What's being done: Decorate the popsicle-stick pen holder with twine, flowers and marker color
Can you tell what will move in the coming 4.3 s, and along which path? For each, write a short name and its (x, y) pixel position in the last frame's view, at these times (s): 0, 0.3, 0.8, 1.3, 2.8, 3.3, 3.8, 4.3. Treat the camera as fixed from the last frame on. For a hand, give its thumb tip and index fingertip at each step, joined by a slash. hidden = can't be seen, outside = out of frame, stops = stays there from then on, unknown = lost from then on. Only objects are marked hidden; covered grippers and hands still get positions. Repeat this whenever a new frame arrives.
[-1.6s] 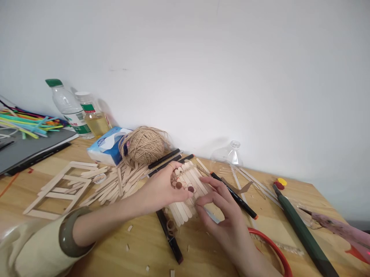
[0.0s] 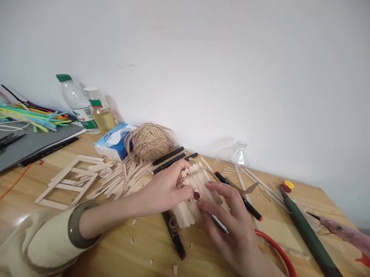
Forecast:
popsicle-stick pen holder: (194, 193) (194, 193) (194, 193) (192, 184) (201, 176) (200, 178) stops
short piece of twine: hidden hidden hidden hidden (211, 224) (216, 203) (215, 206) (211, 208)
left hand: (192, 188)/(193, 175) (198, 200)/(193, 172) (198, 198)/(191, 174) (191, 189)/(188, 167) (200, 187)/(211, 181) (204, 195)/(204, 196) (212, 204)/(215, 198) (213, 211)/(207, 208)
right hand: (209, 210)/(200, 206) (208, 207)/(201, 206) (207, 208)/(205, 197) (211, 210)/(209, 203) (211, 224)/(210, 235) (226, 203)/(227, 217) (220, 204)/(225, 230) (212, 215)/(209, 217)

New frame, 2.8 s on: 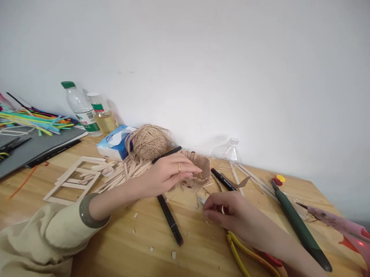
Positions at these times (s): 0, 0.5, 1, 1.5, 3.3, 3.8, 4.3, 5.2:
pink hot glue gun: (345, 229) (345, 229) (345, 229) (345, 229) hidden hidden (319, 231) (284, 235)
short piece of twine: (205, 212) (208, 192) (206, 193) (203, 195) (223, 234) (219, 228) (214, 217) (226, 229)
left hand: (194, 178)/(204, 173) (197, 185)/(198, 187) (202, 189)/(206, 186) (203, 196)/(200, 196) (235, 228)/(228, 218) (229, 217)/(222, 214) (225, 207)/(217, 205) (228, 204)/(235, 231)
right hand: (205, 211)/(204, 221) (217, 191)/(218, 203) (210, 190)/(215, 213) (203, 200)/(201, 203) unknown

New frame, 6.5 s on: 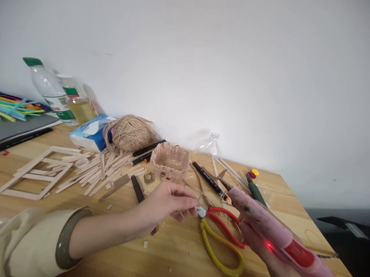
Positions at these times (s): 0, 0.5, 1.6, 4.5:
pink hot glue gun: (249, 231) (255, 235) (250, 231) (314, 225)
short piece of twine: (197, 199) (194, 196) (194, 197) (205, 216)
left hand: (201, 202)/(200, 207) (197, 197)/(195, 200) (196, 200)/(195, 205) (206, 217)/(204, 223)

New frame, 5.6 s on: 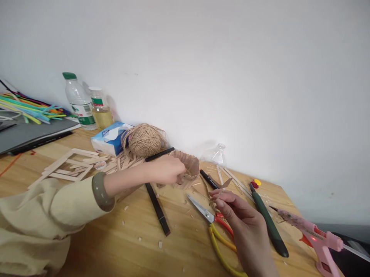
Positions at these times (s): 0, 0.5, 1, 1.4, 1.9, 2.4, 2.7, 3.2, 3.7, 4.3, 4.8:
popsicle-stick pen holder: (185, 168) (192, 170) (191, 172) (192, 172) (192, 172) (193, 172) (194, 173) stops
short piece of twine: (219, 192) (208, 177) (205, 178) (204, 179) (204, 180) (207, 184) (206, 183) (211, 193) (212, 193) (211, 191) (212, 180)
left hand: (183, 180)/(180, 181) (196, 163)/(195, 167) (196, 164)/(193, 170) (195, 165)/(195, 171) (195, 166)/(192, 173) (196, 166)/(193, 173) (197, 167)/(194, 173) (198, 170)/(198, 174) (197, 171)/(196, 175) (199, 171)/(195, 176) (198, 169)/(200, 174)
right hand: (215, 199)/(212, 201) (216, 183)/(212, 185) (211, 180)/(206, 185) (210, 183)/(205, 189) (208, 181)/(204, 187) (208, 182)/(206, 183) (209, 182)/(207, 184) (206, 183)/(204, 187) (206, 182)/(204, 187) (208, 183)/(205, 185) (216, 182)/(213, 181)

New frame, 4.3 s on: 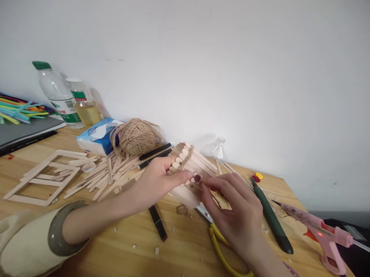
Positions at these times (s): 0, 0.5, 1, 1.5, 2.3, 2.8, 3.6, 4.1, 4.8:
popsicle-stick pen holder: (193, 175) (193, 175) (193, 175) (194, 176) (194, 172) (193, 174) (192, 176) (185, 182) (187, 184)
short piece of twine: (211, 195) (211, 181) (213, 195) (211, 193) (208, 199) (206, 203) (207, 202) (207, 195) (203, 197)
left hand: (196, 171)/(193, 177) (195, 170)/(197, 174) (196, 171)/(195, 175) (196, 169)/(194, 161) (196, 179)/(189, 155) (195, 181)/(190, 156) (204, 180)/(191, 156) (196, 178)/(198, 163) (195, 174)/(197, 167)
right hand: (207, 184)/(204, 188) (217, 183)/(213, 183) (208, 184)/(204, 186) (219, 172)/(217, 154) (207, 176)/(225, 154) (204, 176)/(222, 155) (203, 173)/(220, 156) (207, 170)/(218, 155) (200, 178)/(211, 158)

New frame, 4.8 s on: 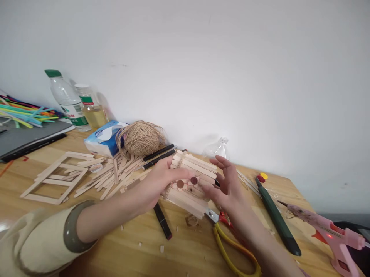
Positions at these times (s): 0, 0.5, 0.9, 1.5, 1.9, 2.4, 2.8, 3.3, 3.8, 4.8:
popsicle-stick pen holder: (190, 183) (192, 185) (192, 187) (190, 186) (189, 186) (189, 185) (184, 176) (184, 173) (182, 169) (177, 183)
short piece of twine: (206, 196) (205, 201) (204, 203) (206, 200) (203, 204) (205, 202) (204, 191) (205, 191) (198, 186) (192, 214)
left hand: (197, 173)/(200, 167) (199, 178)/(202, 169) (198, 181)/(205, 171) (193, 176)/(201, 168) (196, 178)/(202, 173) (193, 175)/(194, 167) (188, 167)/(188, 166) (196, 175)/(190, 160) (192, 169)/(185, 158) (193, 156)/(188, 164)
right hand: (203, 177)/(213, 158) (199, 180)/(212, 160) (200, 180)/(210, 162) (206, 183)/(207, 162) (198, 184)/(204, 163) (215, 190)/(205, 168) (231, 162)/(227, 157) (212, 173)/(213, 191) (200, 190)/(201, 192) (202, 178)/(209, 179)

